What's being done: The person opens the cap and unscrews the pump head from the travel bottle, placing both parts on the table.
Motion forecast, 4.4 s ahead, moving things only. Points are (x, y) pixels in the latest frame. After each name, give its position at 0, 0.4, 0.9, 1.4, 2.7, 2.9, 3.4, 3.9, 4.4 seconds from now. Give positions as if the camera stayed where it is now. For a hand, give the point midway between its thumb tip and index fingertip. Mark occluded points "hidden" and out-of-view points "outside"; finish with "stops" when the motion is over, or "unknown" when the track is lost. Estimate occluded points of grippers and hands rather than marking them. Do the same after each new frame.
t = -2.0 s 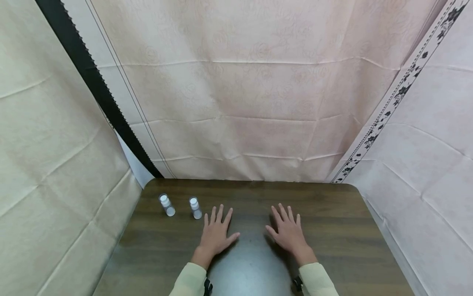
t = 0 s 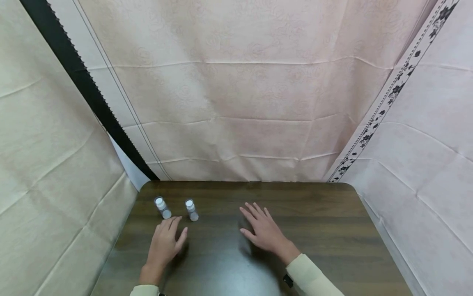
clear travel bottle: (165, 211) (165, 211) (165, 211) (165, 211) (164, 210) (166, 211) (175, 211) (191, 213) (212, 215)
clear plastic cap: (159, 201) (159, 201) (159, 201) (160, 201) (164, 200) (168, 200) (178, 199) (199, 201) (223, 206)
white pump head: (161, 205) (161, 205) (161, 205) (161, 204) (165, 204) (167, 204) (177, 203) (196, 205) (220, 209)
left hand: (182, 223) (169, 219) (158, 212) (161, 207) (165, 208) (167, 208) (176, 209) (193, 211) (215, 214)

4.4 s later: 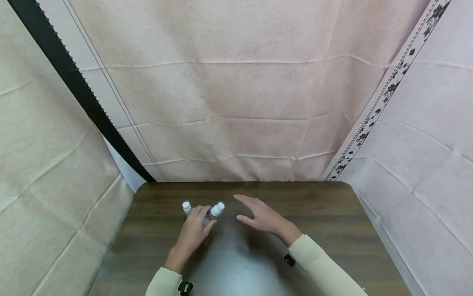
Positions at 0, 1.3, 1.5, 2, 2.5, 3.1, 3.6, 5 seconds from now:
clear travel bottle: (209, 216) (237, 220) (239, 220) (241, 220) stops
clear plastic cap: (220, 206) (255, 215) (257, 215) (261, 215) stops
white pump head: (217, 210) (249, 217) (251, 217) (255, 218) stops
left hand: (212, 215) (240, 220) (242, 220) stops
right hand: (234, 207) (250, 215) (251, 216) (255, 216) stops

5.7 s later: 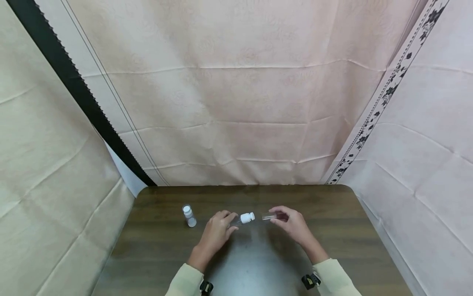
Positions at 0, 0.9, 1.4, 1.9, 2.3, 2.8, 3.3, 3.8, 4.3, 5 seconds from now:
clear travel bottle: (234, 221) (232, 218) (232, 219) (233, 219) (234, 220) (237, 221) (240, 223) (247, 226) (250, 227) (252, 227)
clear plastic cap: (270, 216) (268, 206) (263, 207) (260, 208) stops
white pump head: (247, 218) (244, 212) (245, 213) (245, 212) (245, 213) (249, 215) (254, 218) (260, 224) (263, 225) (266, 226)
left hand: (236, 222) (235, 217) (235, 218) (236, 218) (236, 219) (239, 220) (243, 222) (249, 227) (252, 228) (255, 227)
right hand: (269, 216) (263, 208) (257, 207) (256, 209) (254, 210) (260, 206) (265, 205) (258, 216) (261, 223) (263, 225)

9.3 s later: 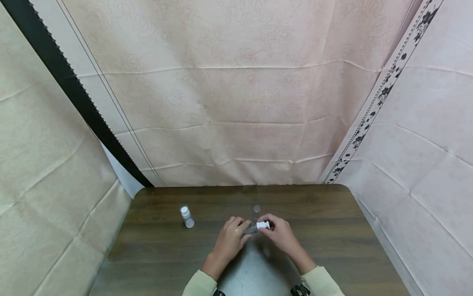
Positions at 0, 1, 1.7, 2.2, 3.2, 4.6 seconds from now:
white pump head: (262, 225) (264, 224) (262, 223) (264, 224) (265, 219) (274, 210)
right hand: (257, 225) (257, 223) (257, 223) (257, 222) (260, 221) (270, 210)

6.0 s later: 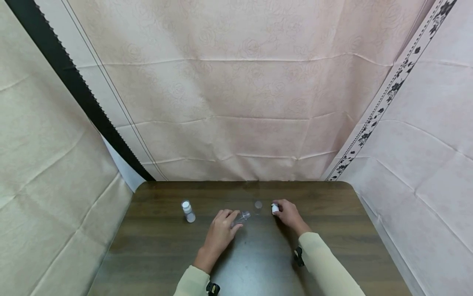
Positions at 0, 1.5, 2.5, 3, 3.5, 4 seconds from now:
clear travel bottle: (241, 218) (236, 206) (238, 203) stops
left hand: (240, 219) (237, 205) (239, 202) (239, 202) (239, 200) (234, 200)
right hand: (272, 207) (275, 208) (273, 220) (273, 223) (273, 222) (272, 218)

